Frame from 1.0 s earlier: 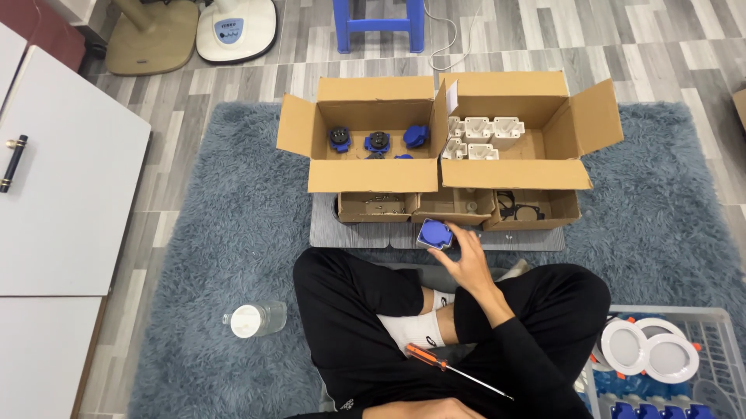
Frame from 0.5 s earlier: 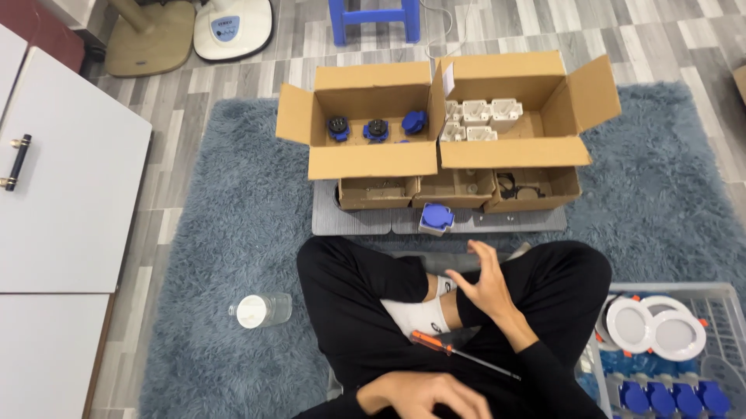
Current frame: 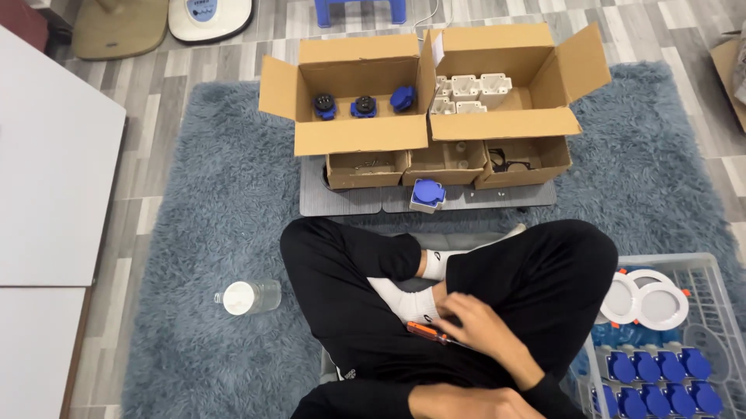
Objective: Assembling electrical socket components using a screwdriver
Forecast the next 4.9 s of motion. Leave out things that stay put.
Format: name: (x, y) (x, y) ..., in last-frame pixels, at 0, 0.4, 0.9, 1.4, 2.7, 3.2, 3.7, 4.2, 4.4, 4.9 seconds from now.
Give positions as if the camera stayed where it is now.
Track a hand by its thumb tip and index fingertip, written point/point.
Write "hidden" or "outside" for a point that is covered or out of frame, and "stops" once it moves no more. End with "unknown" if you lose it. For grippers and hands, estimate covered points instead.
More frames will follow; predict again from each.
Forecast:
orange-handled screwdriver: (445, 339) (442, 337) (426, 321) (455, 311) (413, 159) (420, 157) (450, 152) (466, 153) (472, 161) (467, 176)
small metal screw: hidden hidden hidden hidden hidden hidden (363, 151) (377, 152) (378, 162) (373, 179)
left hand: outside outside (396, 262)/(396, 256) (382, 245)/(379, 244) (382, 239)/(381, 240) (378, 232)/(374, 239) (371, 162)/(362, 143) (373, 157)/(377, 148) (376, 167)/(375, 158) (371, 179)/(372, 172)
right hand: (442, 318)/(443, 302) (447, 342)/(449, 334) (422, 332)/(418, 314) (421, 295)/(419, 289) (420, 163)/(431, 150) (434, 159)/(449, 144) (490, 150)/(509, 139) (508, 152)/(527, 141) (518, 160)/(537, 148) (522, 173)/(538, 160)

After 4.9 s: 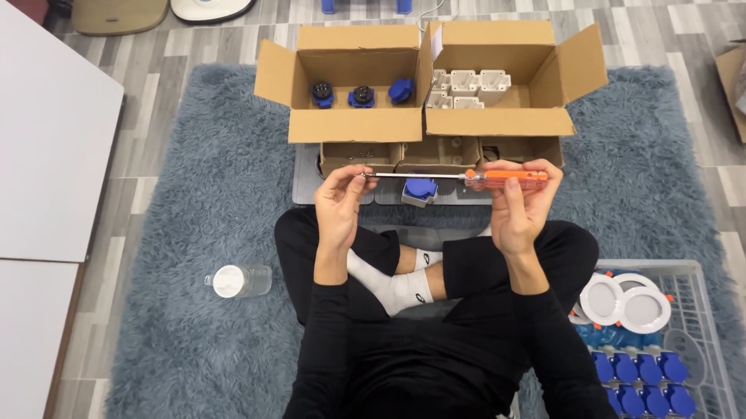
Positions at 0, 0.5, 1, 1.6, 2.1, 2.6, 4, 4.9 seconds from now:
orange-handled screwdriver: (459, 177) (482, 169) (495, 144) (475, 143) (468, 152) (468, 152) (464, 156) (469, 150)
small metal screw: (364, 175) (391, 183) hidden hidden hidden hidden hidden hidden
left hand: (362, 175)/(363, 167) (389, 182)/(388, 170) (430, 205)/(408, 176) (434, 207)/(417, 185) (435, 211)/(420, 187) stops
right hand: (514, 176)/(531, 164) (515, 165)/(556, 131) (511, 130)/(561, 88) (486, 136)/(516, 94) (475, 144)/(498, 102) (475, 145)/(493, 102) (472, 147)/(488, 104) (476, 143)/(492, 105)

